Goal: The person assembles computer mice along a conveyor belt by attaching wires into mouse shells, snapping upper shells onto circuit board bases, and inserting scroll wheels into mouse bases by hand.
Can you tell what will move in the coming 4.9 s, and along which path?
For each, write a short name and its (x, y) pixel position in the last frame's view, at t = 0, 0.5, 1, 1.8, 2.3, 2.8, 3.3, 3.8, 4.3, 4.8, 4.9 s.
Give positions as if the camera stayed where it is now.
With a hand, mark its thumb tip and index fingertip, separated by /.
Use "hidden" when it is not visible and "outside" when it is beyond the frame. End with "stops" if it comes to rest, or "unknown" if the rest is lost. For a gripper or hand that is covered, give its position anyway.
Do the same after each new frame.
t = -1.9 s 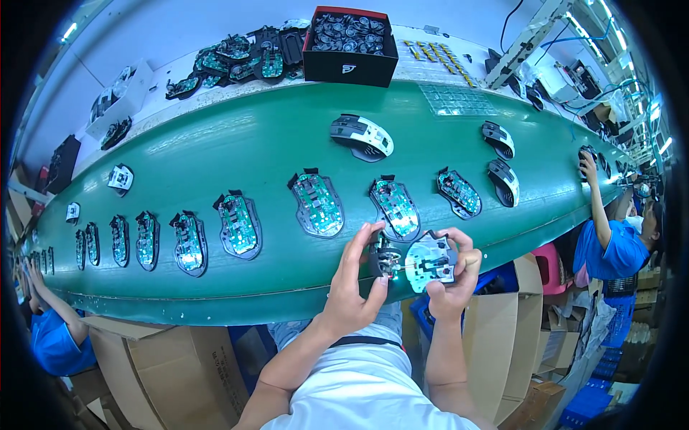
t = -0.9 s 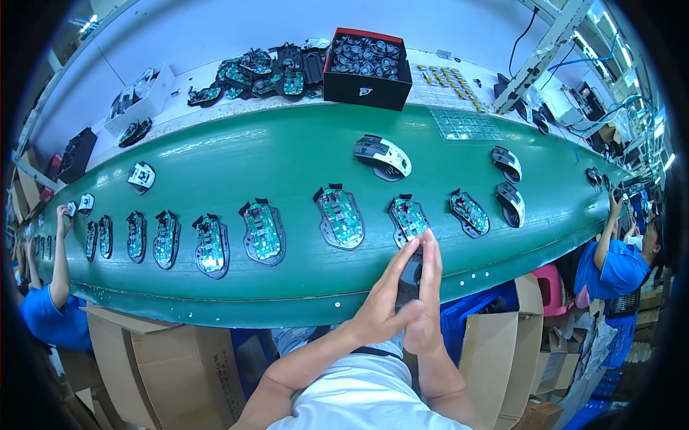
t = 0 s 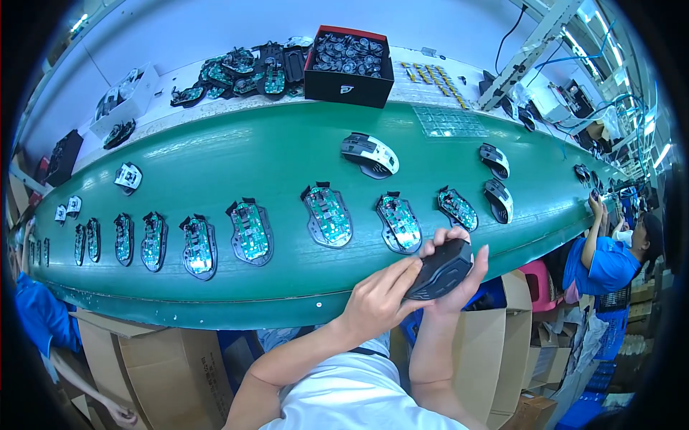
black and white mouse shell: (439, 269) (436, 274) (418, 256) (528, 198) stops
mouse base with circuit board and red light: (441, 277) (437, 281) (411, 265) (526, 202) stops
mouse base with green circuit board: (458, 209) (458, 209) (458, 209) (459, 219) (372, 225) (297, 201) stops
mouse base with green circuit board: (398, 223) (398, 223) (398, 223) (388, 216) (320, 217) (262, 199) (249, 215) stops
mouse base with green circuit board: (326, 215) (326, 215) (326, 215) (326, 215) (286, 192) (259, 160) stops
mouse base with green circuit board: (251, 232) (251, 232) (251, 232) (251, 232) (247, 231) (204, 238) (214, 248) stops
mouse base with green circuit board: (199, 247) (199, 247) (199, 247) (199, 247) (199, 247) (170, 249) (183, 260) stops
black and white mouse shell: (494, 160) (494, 160) (494, 160) (494, 160) (451, 177) (425, 174) hidden hidden hidden hidden hidden
black and white mouse shell: (498, 200) (498, 200) (498, 200) (498, 200) (445, 227) (440, 228) hidden hidden hidden hidden hidden
left hand: (427, 306)/(417, 263) (424, 306)/(414, 266) (413, 293)/(405, 262) (444, 259)/(460, 227) (357, 272)/(381, 241) (285, 249)/(302, 216) (320, 266)/(331, 234) (336, 253)/(329, 241) (323, 218)/(321, 205) (285, 183)/(298, 180) (284, 194)/(290, 194)
right hand: (484, 244)/(452, 237) (477, 256)/(448, 245) (445, 262)/(436, 244) (496, 173)/(504, 154) (455, 194)/(463, 178) (429, 195)/(428, 166) (342, 55)/(350, 43) (328, 69)/(331, 63) (353, 33)/(351, 37) (271, 235)/(266, 225) (272, 239)/(268, 224)

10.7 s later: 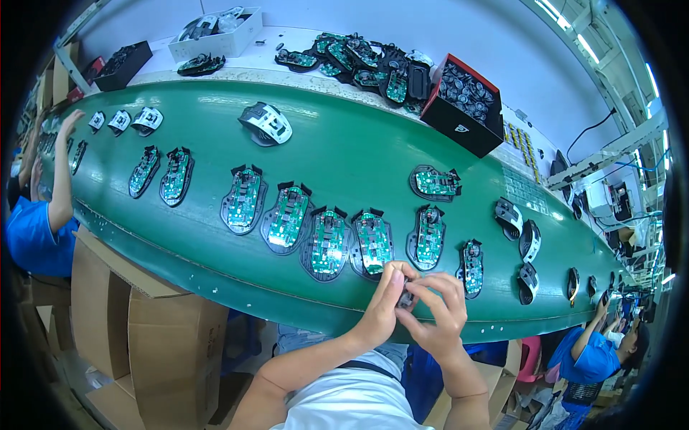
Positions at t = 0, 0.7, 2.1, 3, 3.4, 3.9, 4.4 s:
mouse base with green circuit board: (435, 183) (434, 184) (382, 178) stops
black and white mouse shell: (508, 217) (508, 217) (508, 217) (509, 220) (509, 221) (475, 265) (473, 268)
handful of scroll wheels: (403, 298) (376, 310) (367, 311) (366, 322) (357, 322) (357, 330) (352, 331)
black scroll wheel: (408, 298) (454, 177) (393, 157) stops
left hand: (387, 269)/(409, 275) (395, 307)/(384, 297) (384, 310)/(375, 303) (379, 321)/(387, 313) (374, 320)/(380, 317) (373, 327)/(378, 324) (369, 327)/(374, 323)
right hand: (396, 309)/(408, 289) (448, 179)/(457, 170) (395, 164)/(400, 152) (507, 224)/(509, 203) (499, 233)/(515, 205) (464, 268)/(490, 251) (481, 249)/(485, 229)

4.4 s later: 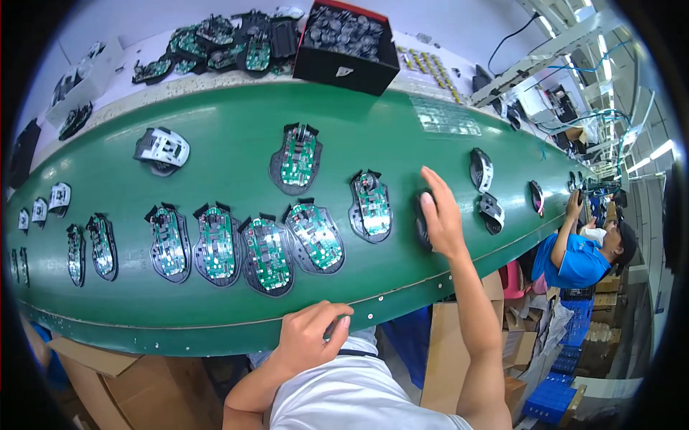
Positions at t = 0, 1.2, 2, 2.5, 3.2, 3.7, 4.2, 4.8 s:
black and white mouse shell: (430, 219) (417, 230) stops
black and white mouse shell: (481, 170) (481, 170) (481, 170) (481, 170) (481, 170) (479, 170) (391, 115) (314, 145)
black and white mouse shell: (491, 212) (373, 199) (388, 194) stops
handful of scroll wheels: (331, 329) hidden hidden hidden hidden (307, 339) (307, 335) hidden
left hand: (345, 319)/(348, 313) (343, 325)/(342, 322) (336, 329)/(338, 324) (330, 332)/(330, 330) (323, 333)/(324, 330) (318, 329)/(320, 325) (317, 329)/(318, 325) (316, 334)/(315, 331)
right hand: (431, 195)/(429, 172) (369, 201)/(385, 165) (388, 190)/(385, 168) (393, 188)/(389, 156) (382, 163)/(380, 137) (478, 149)/(489, 135) (389, 123)/(389, 97) (305, 155)/(293, 121)

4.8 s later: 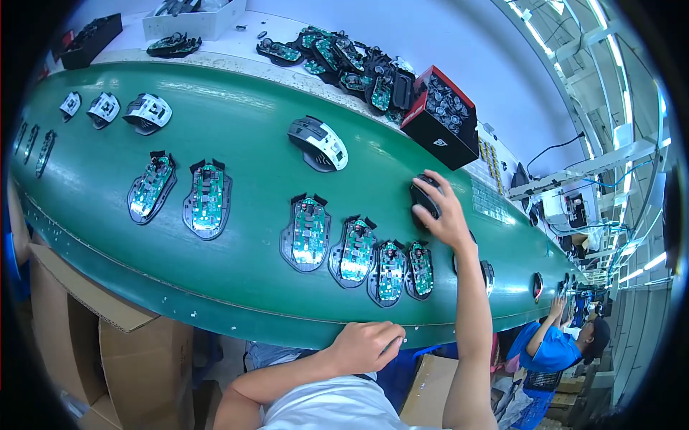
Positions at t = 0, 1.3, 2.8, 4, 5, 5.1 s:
black and white mouse shell: (427, 201) (427, 206) (440, 209) stops
handful of scroll wheels: hidden hidden (361, 332) (344, 337) (359, 333) (354, 330)
black scroll wheel: hidden hidden (382, 329) (438, 262) hidden hidden
left hand: (398, 340)/(397, 339) (388, 344)/(390, 342) (382, 334)/(378, 296) (361, 336)/(367, 315) (372, 333)/(377, 321) (371, 329)/(374, 318)
right hand: (420, 206)/(421, 177) (425, 182)/(423, 164) (383, 330)/(393, 315) (433, 263)/(433, 255) (450, 266)/(455, 265) (448, 264)/(452, 259)

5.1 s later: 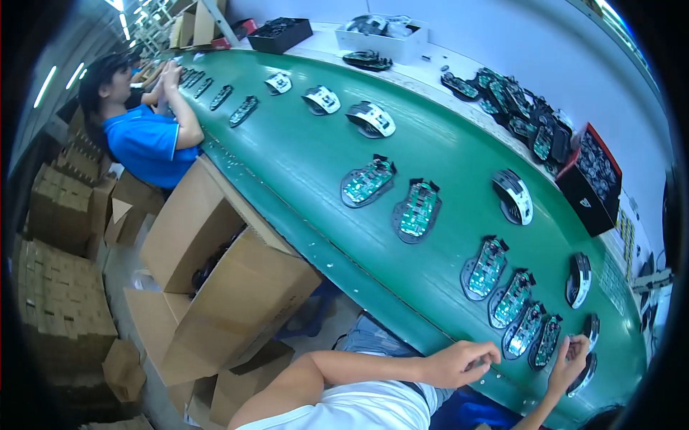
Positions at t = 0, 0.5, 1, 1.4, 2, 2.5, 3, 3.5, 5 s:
black and white mouse shell: (512, 197) (512, 197) (512, 197) (512, 197) (512, 197) (512, 197) (523, 198) (558, 342) (560, 336)
handful of scroll wheels: (474, 363) (457, 361) (459, 362) (455, 361) (451, 359) (450, 351) (460, 346) (449, 355) hidden
black scroll wheel: hidden (560, 342) (561, 331) (554, 324) (558, 327) (559, 326) hidden hidden hidden
left hand: (486, 369)/(495, 360) (474, 366)/(484, 358) (475, 368)/(484, 361) (471, 367)/(481, 359) (467, 365)/(478, 357) (462, 359)/(475, 350) (468, 352)/(482, 341) (459, 361)/(474, 354) (452, 354)/(472, 338)
right hand: (568, 343)/(573, 340) (554, 349)/(564, 335) (557, 341)/(562, 331) (555, 340)/(556, 321) (552, 337)/(560, 324) (574, 323)/(584, 304) (509, 205)/(512, 175) (546, 351)/(561, 329) (507, 359)/(521, 348)

